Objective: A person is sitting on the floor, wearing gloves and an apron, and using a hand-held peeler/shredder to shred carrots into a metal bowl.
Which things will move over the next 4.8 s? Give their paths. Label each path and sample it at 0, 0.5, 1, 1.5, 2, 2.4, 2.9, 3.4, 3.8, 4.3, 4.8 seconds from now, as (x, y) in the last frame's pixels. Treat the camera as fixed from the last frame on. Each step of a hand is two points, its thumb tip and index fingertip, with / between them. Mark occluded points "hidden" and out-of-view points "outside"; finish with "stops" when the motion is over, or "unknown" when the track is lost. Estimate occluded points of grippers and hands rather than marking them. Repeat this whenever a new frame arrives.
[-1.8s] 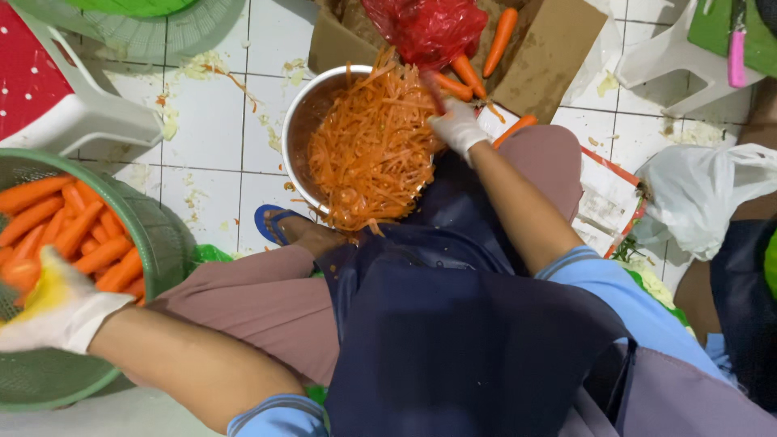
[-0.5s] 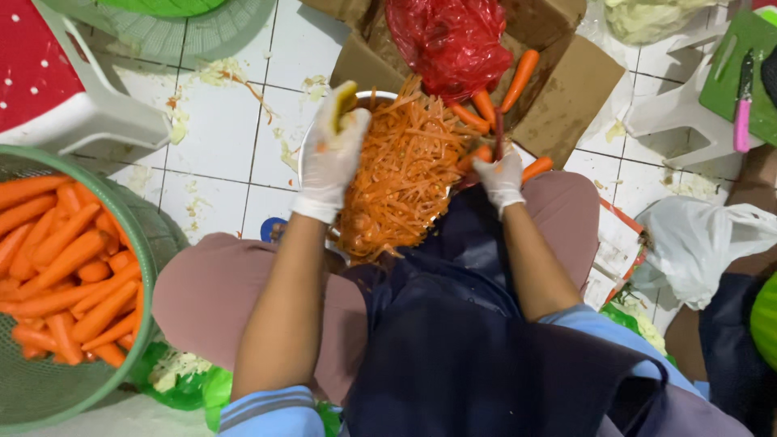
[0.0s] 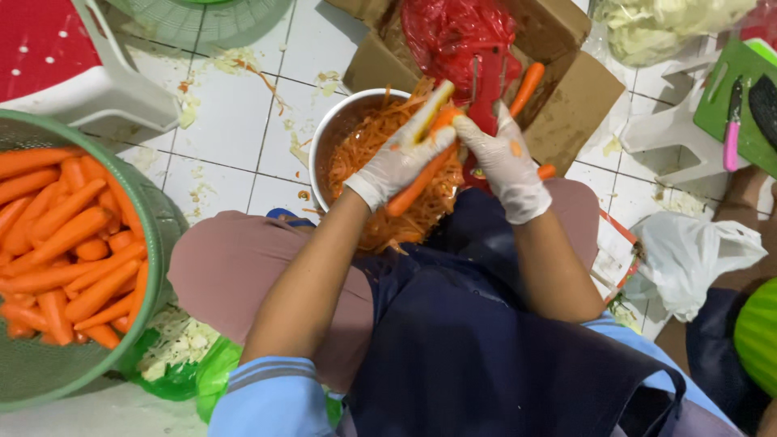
red hand-held peeler: (486, 91) (394, 172) (414, 102) (386, 132) (375, 159) (365, 181) (367, 159) (399, 107) (398, 107) (385, 132) (376, 154)
large thick carrot: (425, 164) (357, 126) (386, 169) (367, 160) (359, 152) (353, 145) (345, 145) (358, 152) (365, 163) stops
left hand: (454, 136)/(450, 88) (326, 92)/(341, 96) (381, 128)/(400, 139) (367, 118)/(380, 130) (354, 113)/(359, 121) (337, 105)/(359, 114) (336, 112)/(355, 125) (345, 121)/(362, 129) (374, 129)/(382, 139) (364, 129)/(371, 137) (360, 130)/(372, 134)
right hand: (450, 128)/(466, 116) (409, 201)/(411, 192) (418, 131)/(423, 118) (396, 165)/(409, 151) (390, 187)/(403, 188) (384, 201)/(400, 205) (386, 200)/(392, 195) (408, 150)/(417, 144) (406, 160)/(413, 154) (398, 168)/(408, 180) (393, 192)/(402, 198)

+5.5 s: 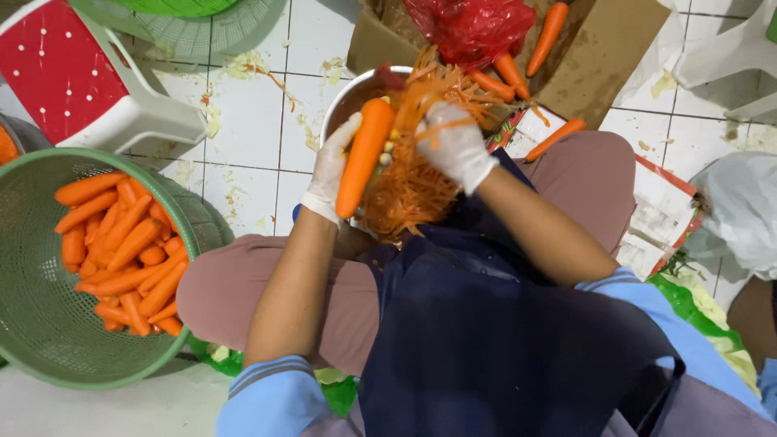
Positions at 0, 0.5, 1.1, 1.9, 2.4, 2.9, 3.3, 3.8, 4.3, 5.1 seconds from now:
red hand-held peeler: (393, 83) (382, 105) (393, 100) (402, 134) (389, 156) (411, 148) (406, 108) (422, 113) stops
large thick carrot: (364, 155) (363, 154) (375, 161) (363, 151) (341, 140) (343, 106) (344, 113) (339, 136) (334, 134) (331, 124)
left hand: (363, 121)/(381, 127) (360, 127)/(378, 132) (369, 128)/(379, 116) (348, 123)/(348, 127) (339, 111)/(331, 114) (331, 77)/(319, 90) (352, 115)/(313, 102) (354, 154)/(308, 126) (334, 156)/(293, 123) (305, 119)/(299, 117)
right hand: (415, 129)/(423, 131) (408, 151)/(418, 154) (422, 147)/(434, 153) (426, 176)/(424, 170) (414, 189)/(416, 180) (435, 170)/(407, 153) (403, 159)/(409, 143) (411, 143)/(416, 142) (420, 152)/(424, 149) (410, 143)/(441, 127)

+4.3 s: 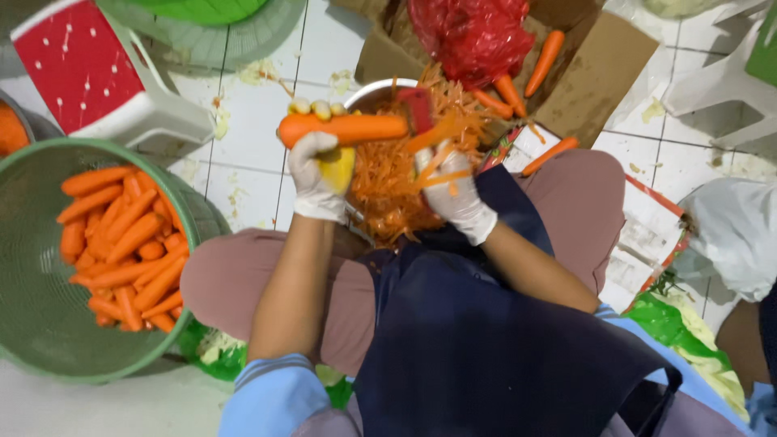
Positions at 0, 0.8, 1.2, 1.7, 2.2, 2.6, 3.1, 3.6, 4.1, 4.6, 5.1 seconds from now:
red hand-held peeler: (419, 113) (419, 118) (406, 116) (412, 120) (406, 144) (403, 141) (412, 146) (425, 137) (441, 132) (416, 134) (416, 135)
large thick carrot: (342, 129) (339, 123) (343, 123) (341, 120) (384, 151) (388, 151) (389, 166) (395, 174) (402, 180) (384, 158) (386, 161)
left hand: (341, 150)/(305, 117) (314, 117)/(308, 115) (318, 113)/(311, 116) (314, 110)/(316, 114) (404, 164)/(387, 142) (396, 164)/(383, 152) (395, 165)/(385, 154) (420, 188)/(398, 149) (434, 203)/(420, 152) (389, 180)/(384, 164) (374, 178)/(374, 168)
right hand: (421, 155)/(425, 152) (412, 146)/(442, 133) (411, 145)/(437, 137) (409, 150)/(433, 147) (416, 176)/(436, 159) (420, 175)/(415, 165) (418, 167)/(426, 160) (405, 166)/(420, 163) (419, 173)/(431, 154) (426, 173)/(435, 161) (421, 174)/(426, 169)

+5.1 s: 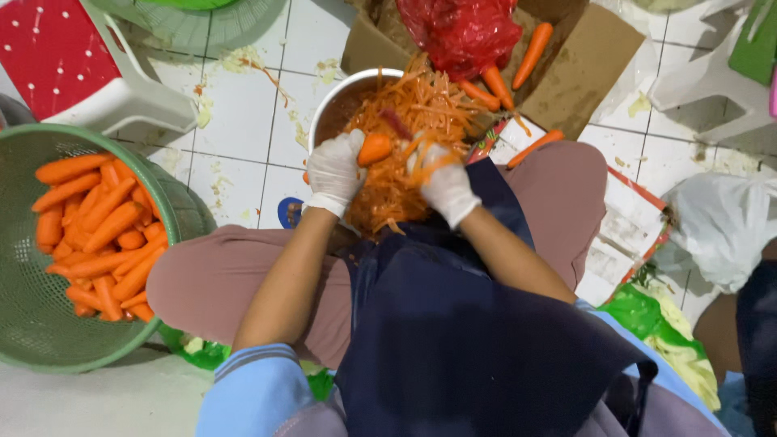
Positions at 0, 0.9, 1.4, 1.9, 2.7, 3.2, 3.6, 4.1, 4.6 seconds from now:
red hand-held peeler: (398, 126) (413, 125) (420, 117) (406, 121) (413, 116) (350, 196) (353, 187) (373, 142) (410, 131)
large thick carrot: (368, 153) (377, 153) (379, 179) (374, 169) (361, 149) (350, 148) (352, 148) (361, 156) (352, 160)
left hand: (356, 170)/(356, 160) (356, 159)/(360, 158) (397, 204)/(392, 147) (381, 201)/(378, 158) (350, 146)/(361, 130) (342, 141)/(360, 145) (344, 139)/(364, 152) (356, 149)/(375, 157) (344, 154)/(368, 151)
right hand: (404, 166)/(409, 161) (397, 162)/(405, 146) (402, 150)/(416, 136) (408, 159)/(421, 145) (424, 155)/(419, 144) (372, 214)/(383, 205) (370, 203)/(376, 200) (395, 168)/(403, 158) (417, 166)/(424, 153)

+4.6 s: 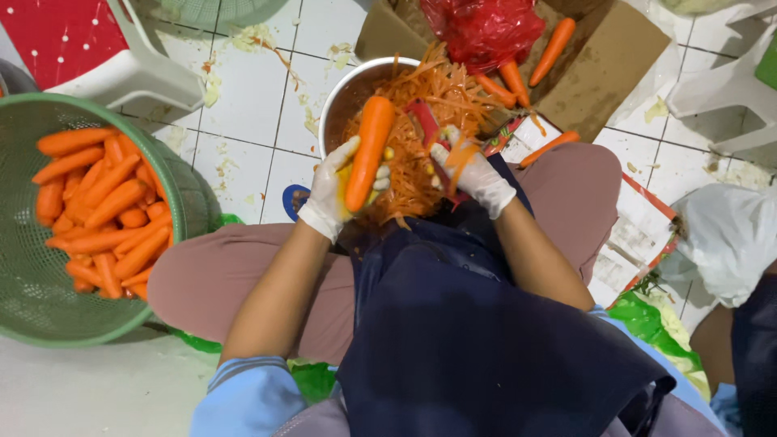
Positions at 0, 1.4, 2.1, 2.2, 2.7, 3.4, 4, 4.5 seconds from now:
red hand-held peeler: (426, 124) (405, 128) (559, 98) (574, 97) (567, 106) (435, 27) (370, 147) (394, 91)
large thick carrot: (369, 152) (322, 129) (117, 180) (117, 181) (116, 187) (114, 195) stops
short tapered carrot: (549, 148) (549, 148) (549, 148) (549, 148) (541, 150) (397, 100) (348, 107) (348, 122)
left hand: (360, 145)/(384, 143) (310, 127)/(328, 118) (133, 140)/(134, 142) (139, 130)/(137, 126) (146, 79)/(152, 88) (394, 83)/(398, 63) (336, 90)/(341, 88) (341, 106)/(351, 96)
right hand: (431, 161)/(439, 147) (428, 181)/(424, 175) (560, 128)/(565, 131) (571, 133)/(577, 132) (535, 149)/(567, 136) (425, 81)/(441, 70) (393, 168)/(392, 153) (408, 136)/(416, 125)

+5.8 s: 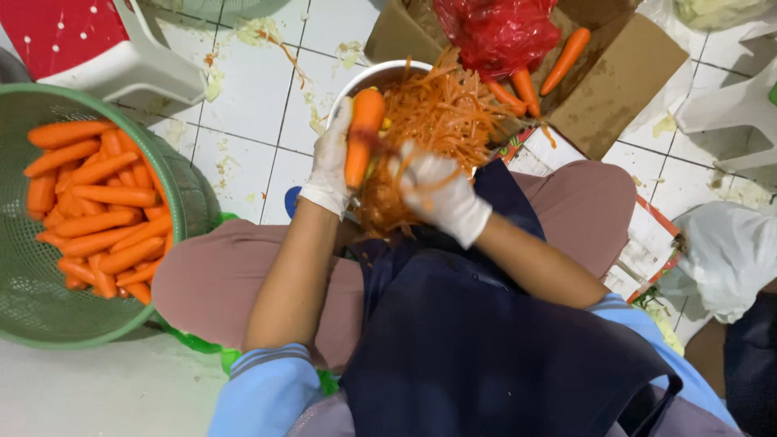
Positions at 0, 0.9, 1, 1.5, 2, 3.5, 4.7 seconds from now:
red hand-held peeler: (371, 143) (366, 175) (380, 141) (377, 143) (367, 158) (382, 137) (396, 110)
short tapered carrot: (362, 137) (360, 141) (364, 141) (362, 145) (361, 144) (371, 159) (367, 156)
left hand: (349, 110)/(371, 120) (347, 110)/(369, 119) (353, 112)/(373, 121) (356, 116)/(378, 127) (351, 117)/(380, 126) (365, 121)/(376, 113) (369, 125)/(380, 119)
right hand: (400, 185)/(407, 179) (393, 183)/(402, 173) (397, 179)/(406, 171) (397, 169)/(404, 165) (396, 176)/(398, 169) (403, 163)/(407, 152) (418, 152)/(417, 149)

